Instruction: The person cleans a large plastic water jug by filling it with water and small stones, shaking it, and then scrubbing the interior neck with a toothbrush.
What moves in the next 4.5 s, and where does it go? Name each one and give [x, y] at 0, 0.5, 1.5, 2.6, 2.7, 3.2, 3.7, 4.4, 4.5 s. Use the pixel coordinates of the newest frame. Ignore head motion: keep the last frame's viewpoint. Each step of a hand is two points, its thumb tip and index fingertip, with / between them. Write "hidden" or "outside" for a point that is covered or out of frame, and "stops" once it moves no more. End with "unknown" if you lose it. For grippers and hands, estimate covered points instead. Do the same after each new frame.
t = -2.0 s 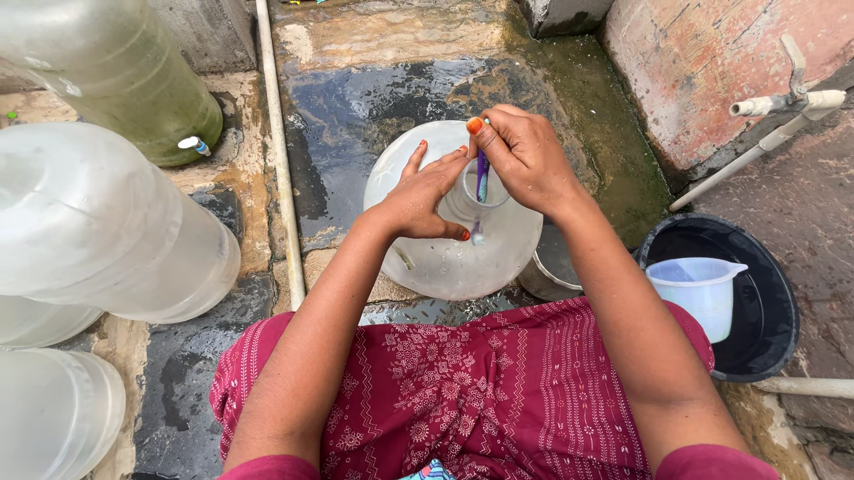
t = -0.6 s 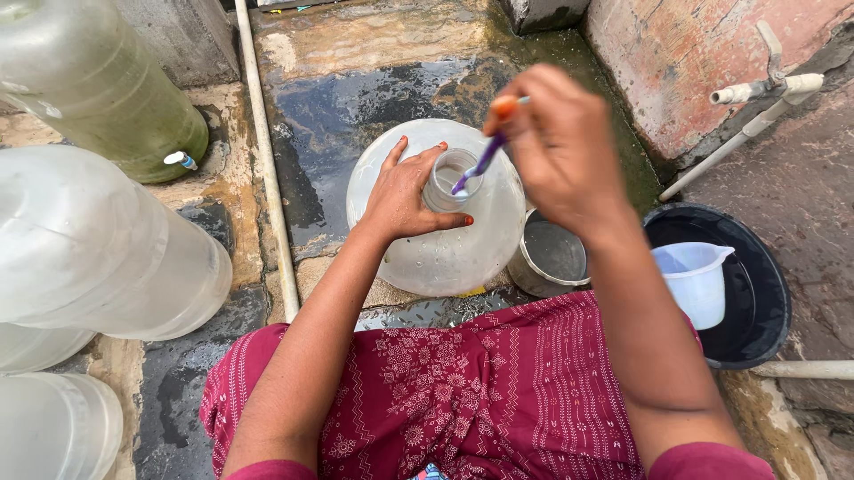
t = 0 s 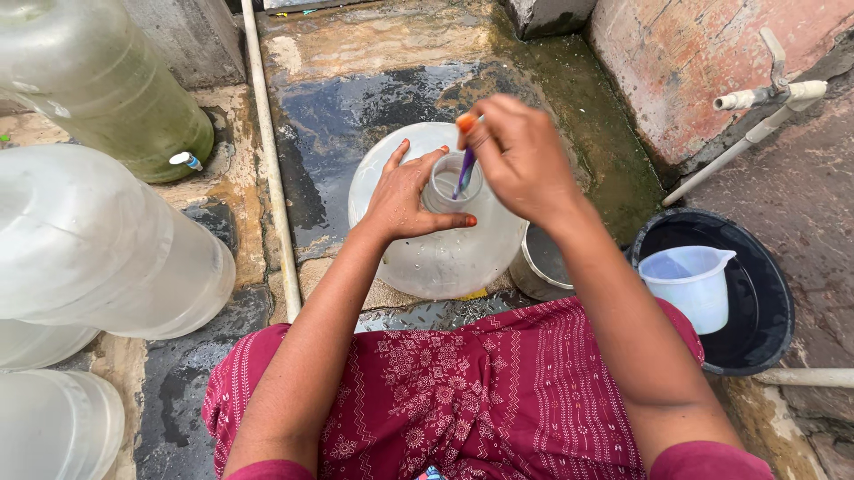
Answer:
purple and teal toothbrush: [467, 165] [479, 147] [510, 144] [453, 162] [459, 167] [475, 182] [465, 182] [481, 177] [478, 185]
left hand: [469, 227]/[449, 156] [448, 219]/[455, 147] [434, 212]/[461, 167] [435, 216]/[461, 165] [437, 218]/[464, 164] [460, 229]/[478, 151] [455, 238]/[459, 159] [458, 234]/[461, 152] [457, 236]/[465, 153]
right hand: [462, 119]/[473, 141] [499, 98]/[493, 124] [542, 91]/[529, 130] [468, 120]/[463, 136] [472, 121]/[466, 141] [465, 136]/[475, 144] [473, 140]/[473, 150] [475, 138]/[484, 136] [472, 157]/[476, 147]

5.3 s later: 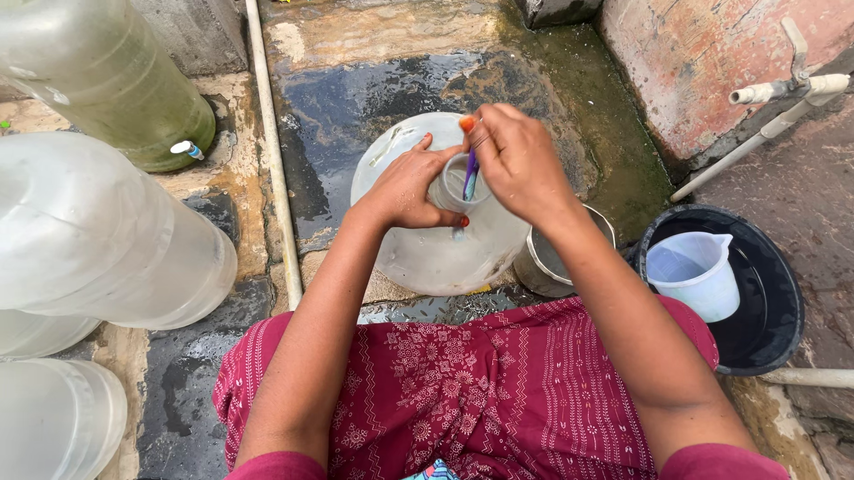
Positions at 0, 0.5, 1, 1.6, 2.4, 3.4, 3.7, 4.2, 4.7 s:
purple and teal toothbrush: [471, 177] [464, 172] [463, 176] [470, 166] [491, 138] [476, 163] [503, 149] [551, 179] [468, 150]
left hand: [460, 226]/[463, 146] [460, 219]/[464, 138] [459, 221]/[467, 142] [470, 217]/[457, 134] [447, 220]/[456, 147] [449, 217]/[460, 147] [445, 216]/[459, 150] stops
right hand: [472, 116]/[479, 129] [466, 114]/[472, 127] [459, 121]/[467, 128] [463, 112]/[473, 119] [517, 77]/[509, 93] [482, 106]/[488, 119] [522, 100]/[531, 129] [561, 101]/[560, 139] [474, 113]/[483, 101]

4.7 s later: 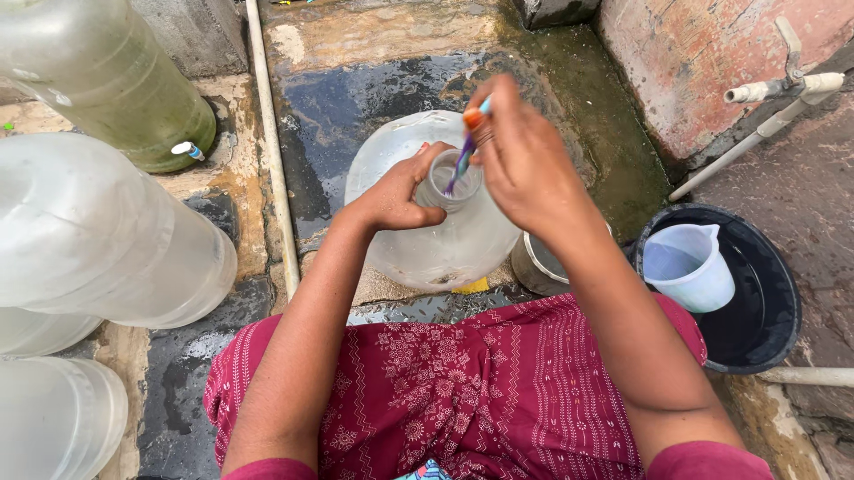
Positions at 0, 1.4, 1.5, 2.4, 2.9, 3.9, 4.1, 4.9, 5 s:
large translucent plastic water jug: [438, 201] [450, 202] [444, 200] [456, 204] [450, 199] [446, 189] [441, 203] stops
purple and teal toothbrush: [466, 152] [471, 166] [468, 155] [487, 174] [474, 162] [475, 147] [474, 167] stops
left hand: [440, 215]/[459, 147] [453, 215]/[476, 153] [449, 211]/[470, 159] [438, 225]/[477, 148] [439, 232]/[467, 143] [476, 197]/[460, 128] [460, 223]/[467, 146] stops
right hand: [472, 115]/[481, 103] [472, 115]/[478, 135] [482, 108]/[475, 125] [491, 125]/[495, 135] [497, 107]/[488, 129] [494, 103]/[486, 128] [483, 110]/[481, 132] [481, 118]/[474, 133] [479, 115]/[474, 130]

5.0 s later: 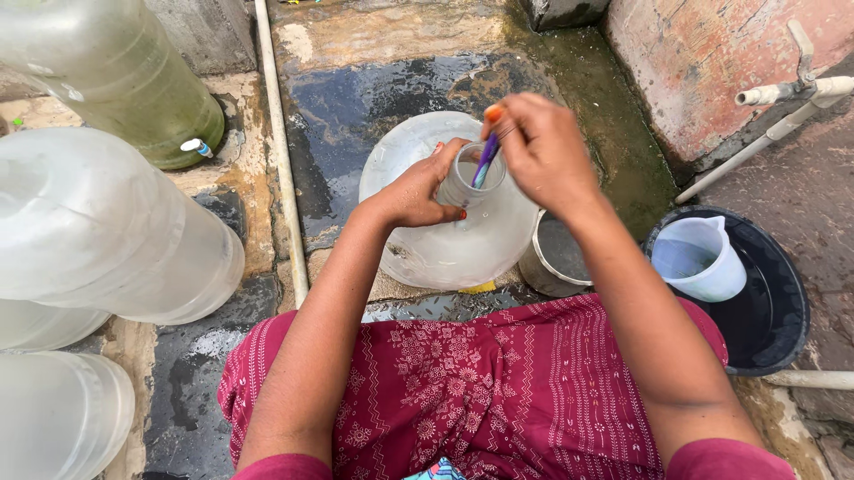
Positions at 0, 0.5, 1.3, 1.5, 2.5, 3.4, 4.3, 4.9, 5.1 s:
large translucent plastic water jug: [451, 201] [452, 198] [451, 196] [451, 197] [440, 189] [454, 193] [457, 195] [445, 186] [441, 183]
purple and teal toothbrush: [486, 161] [488, 161] [499, 149] [479, 172] [468, 141] [486, 174] [489, 170] [479, 145] [474, 144]
left hand: [465, 218]/[473, 141] [464, 216]/[476, 142] [464, 217]/[479, 147] [465, 217]/[475, 128] [466, 199]/[456, 125] [481, 230]/[471, 139] [480, 223]/[482, 147] [484, 197]/[446, 138] [476, 193]/[450, 132]
right hand: [493, 109]/[487, 123] [502, 106]/[494, 113] [513, 114]/[513, 123] [470, 130]/[475, 129] [491, 112]/[485, 115] [482, 135]/[486, 132] [480, 133]/[484, 137] [499, 90]/[485, 119] [498, 99]/[485, 124]

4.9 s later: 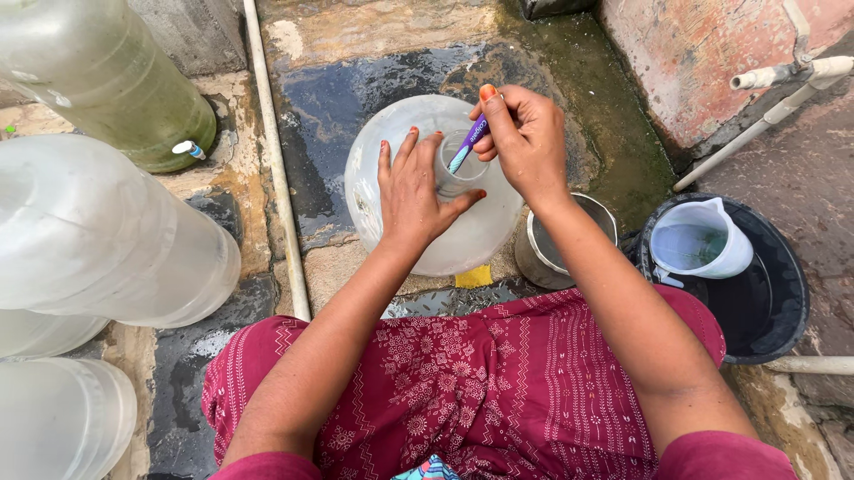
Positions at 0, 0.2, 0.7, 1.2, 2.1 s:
large translucent plastic water jug: [438, 185] [433, 183] [450, 202] [443, 187] [444, 194]
purple and teal toothbrush: [468, 144] [464, 143] [476, 193] [475, 152] [481, 183]
left hand: [478, 196]/[438, 137] [469, 192]/[441, 132] [462, 238]/[481, 174] [477, 200]/[461, 135] [495, 216]/[480, 152]
right hand: [486, 88]/[474, 118] [486, 97]/[475, 123] [463, 164]/[469, 159] [488, 108]/[481, 128] [477, 152]/[476, 145]

